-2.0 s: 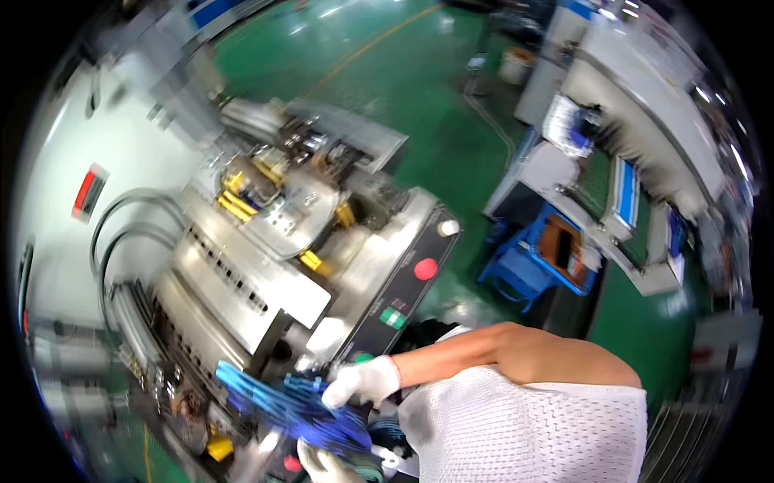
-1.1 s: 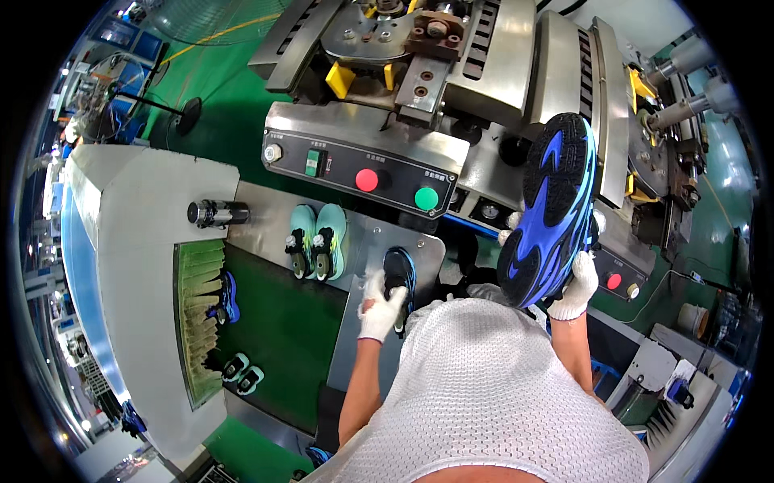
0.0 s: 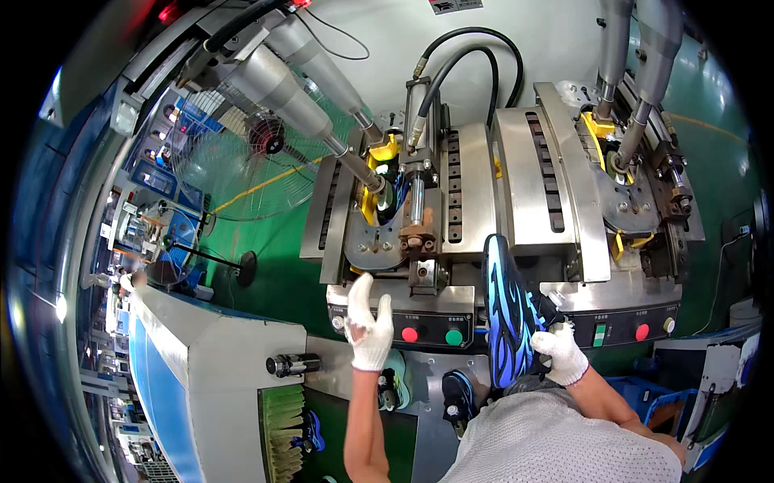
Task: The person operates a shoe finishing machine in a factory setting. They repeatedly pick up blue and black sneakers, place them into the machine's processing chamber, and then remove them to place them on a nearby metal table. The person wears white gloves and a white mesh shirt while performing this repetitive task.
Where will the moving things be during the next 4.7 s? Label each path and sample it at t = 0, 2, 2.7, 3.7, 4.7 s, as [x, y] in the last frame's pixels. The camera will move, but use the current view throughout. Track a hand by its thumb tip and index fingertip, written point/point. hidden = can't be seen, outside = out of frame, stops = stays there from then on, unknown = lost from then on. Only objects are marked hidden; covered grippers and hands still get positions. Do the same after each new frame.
black and blue sneaker: [513, 314] [418, 168] [368, 238] hidden hidden
black and blue sneaker: [457, 400] [457, 400] [457, 400] [571, 428] hidden
black and blue sneaker: [386, 193] [422, 439] [431, 434] [526, 422] hidden
left hand: [385, 298]/[368, 279] [445, 451]/[421, 458] [454, 444]/[430, 444] [515, 441]/[497, 415] unknown
right hand: [531, 340]/[519, 322] [403, 174]/[404, 172] [464, 386]/[456, 350] [571, 439]/[571, 436] unknown

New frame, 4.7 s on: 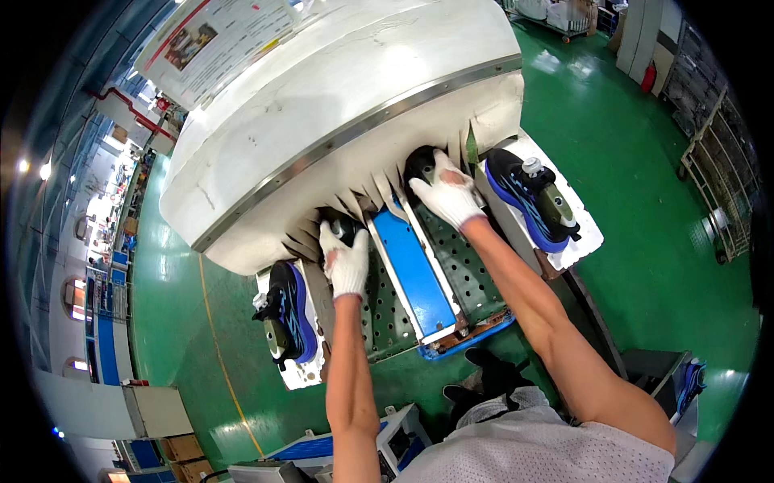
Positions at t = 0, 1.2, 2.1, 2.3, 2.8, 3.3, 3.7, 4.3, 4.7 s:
black and blue sneaker: [288, 314] [378, 302] hidden hidden hidden hidden hidden hidden hidden
black and blue sneaker: [531, 199] [485, 260] hidden hidden hidden hidden hidden hidden hidden
mint green sneaker: [631, 481] [631, 481] [631, 481] [631, 481] [628, 474] outside outside outside [355, 475]
left hand: [367, 232]/[327, 221] [408, 318]/[369, 305] outside outside outside outside outside outside outside
right hand: [421, 184]/[444, 157] [491, 286]/[513, 251] [436, 417]/[422, 407] [446, 417]/[433, 406] [421, 455]/[408, 443] outside outside outside outside/[356, 481]

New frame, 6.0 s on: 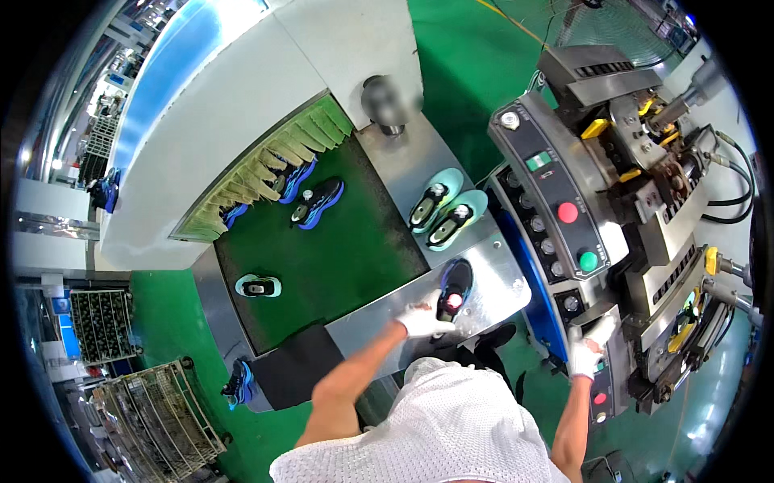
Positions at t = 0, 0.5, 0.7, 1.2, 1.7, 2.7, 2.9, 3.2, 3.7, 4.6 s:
black and blue sneaker: hidden hidden [632, 139] [632, 139] [622, 146] [415, 242] [350, 324] [356, 328] [351, 330] [355, 337]
mint green sneaker: [258, 286] [258, 286] [258, 286] [258, 286] [258, 286] [258, 286] [258, 286] [258, 286] [258, 286] [297, 281]
black and blue sneaker: [317, 203] [321, 200] [342, 239] [519, 317] [662, 325] [615, 155] [606, 148] [630, 140] [622, 139] hidden
left hand: [447, 318]/[434, 290] [325, 219]/[317, 208] [345, 247]/[334, 231] [523, 289]/[549, 246] [616, 147]/[615, 117] [407, 260]/[384, 239] [350, 326]/[324, 319] [367, 334]/[352, 342] [365, 339]/[331, 331] [294, 279]/[292, 277]
right hand: [590, 326]/[621, 312] [546, 362]/[576, 343] [517, 362]/[544, 346] [531, 302]/[515, 285] [660, 361]/[649, 310] [626, 149]/[630, 150] [603, 142]/[603, 144] [623, 125]/[623, 122] [544, 271]/[563, 234] [400, 331]/[428, 297]

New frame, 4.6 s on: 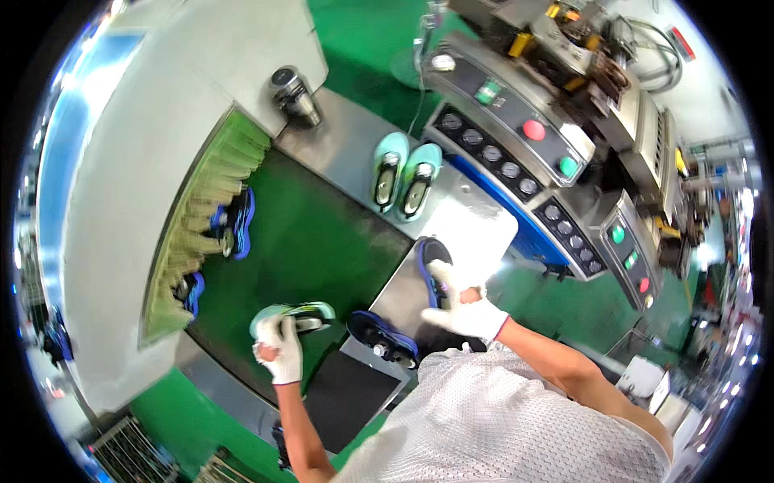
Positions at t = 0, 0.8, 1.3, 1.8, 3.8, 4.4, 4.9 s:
mint green sneaker: [675, 177] [675, 177] [675, 177] [675, 177] [675, 177] [675, 177] [642, 174]
mint green sneaker: [293, 320] [639, 281] [650, 279] [631, 252] [664, 280] [671, 289] [659, 316]
left hand: [290, 320]/[286, 319] [622, 220]/[630, 196] [499, 242]/[484, 228] [437, 278]/[411, 256] [568, 262]/[570, 231] [666, 206]/[662, 178] [641, 176]/[635, 166]
right hand: [428, 314]/[437, 266] [639, 309]/[627, 286] [654, 312]/[637, 287] [635, 287]/[616, 265] [646, 301]/[641, 286] [652, 307]/[646, 297] [645, 336]/[637, 324]

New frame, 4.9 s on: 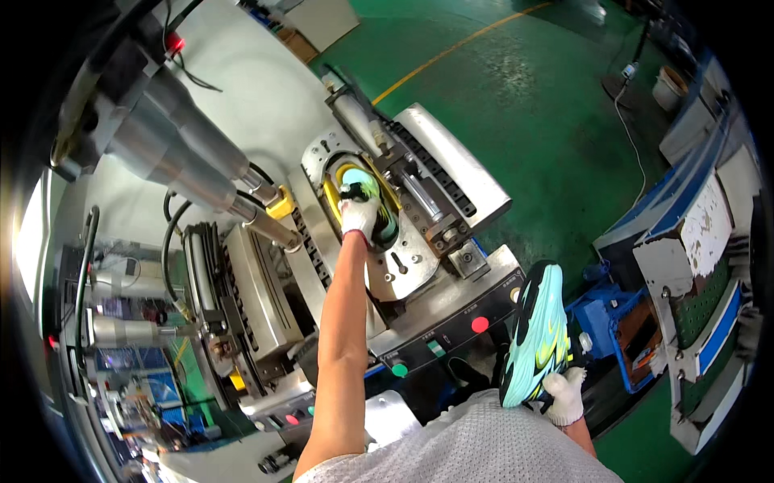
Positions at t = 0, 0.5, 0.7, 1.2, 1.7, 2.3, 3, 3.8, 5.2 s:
mint green sneaker: [369, 205] [356, 368] [389, 418] [390, 422] [378, 439] [383, 426] [651, 412] [734, 353] hidden
mint green sneaker: [538, 336] [391, 198] [383, 167] [380, 159] [387, 135] stops
mint green sneaker: [342, 435] [342, 435] [342, 435] [342, 435] [342, 435] [358, 425] [606, 391] [726, 276] hidden
left hand: [374, 200]/[366, 200] [368, 396]/[347, 372] [401, 440]/[385, 437] [407, 418]/[394, 424] [352, 445]/[334, 448] [363, 429]/[348, 429] [581, 402]/[575, 376] [640, 341]/[638, 328] outside
right hand: [544, 378]/[539, 351] [379, 221]/[391, 205] [368, 193]/[383, 177] [368, 203]/[373, 179] [415, 388]/[396, 359] [391, 423]/[394, 413] [636, 419]/[641, 407] [701, 342]/[716, 329] [391, 448]/[402, 436]

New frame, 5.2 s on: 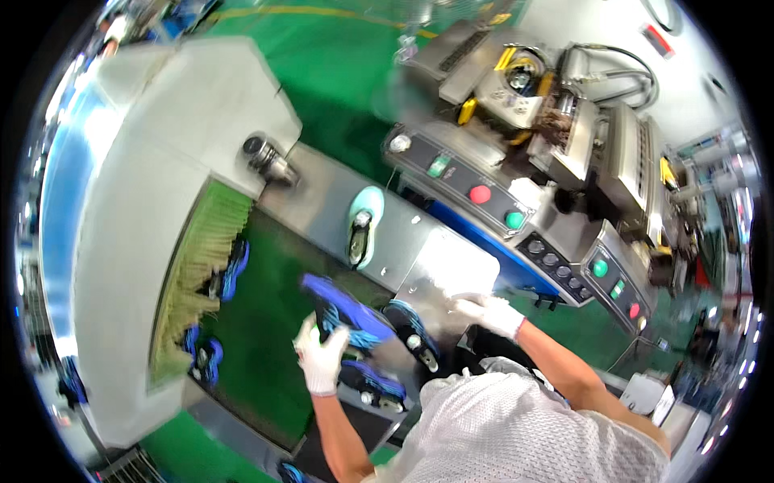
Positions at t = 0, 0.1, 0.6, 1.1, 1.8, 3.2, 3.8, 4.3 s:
black and blue sneaker: [414, 334] [414, 334] [414, 334] [414, 334] [414, 334] [408, 332] [584, 367] [603, 482]
black and blue sneaker: [522, 77] [522, 77] [522, 77] [507, 76] [368, 284] [387, 351] [539, 335] [629, 431]
black and blue sneaker: [346, 314] [374, 322] [625, 224] [616, 234] [520, 81] [519, 78] hidden hidden
left hand: [342, 331]/[313, 319] [381, 337]/[354, 311] [531, 108]/[519, 73] [513, 74]/[497, 54] [370, 296]/[337, 292] [402, 364]/[387, 375] [531, 361]/[516, 339] [620, 437]/[634, 420]
right hand: [457, 308]/[454, 305] [449, 303]/[428, 311] [646, 255]/[607, 210] [636, 253]/[613, 227] [504, 80]/[505, 79] [414, 342]/[421, 314] [565, 376]/[575, 365] [597, 477]/outside

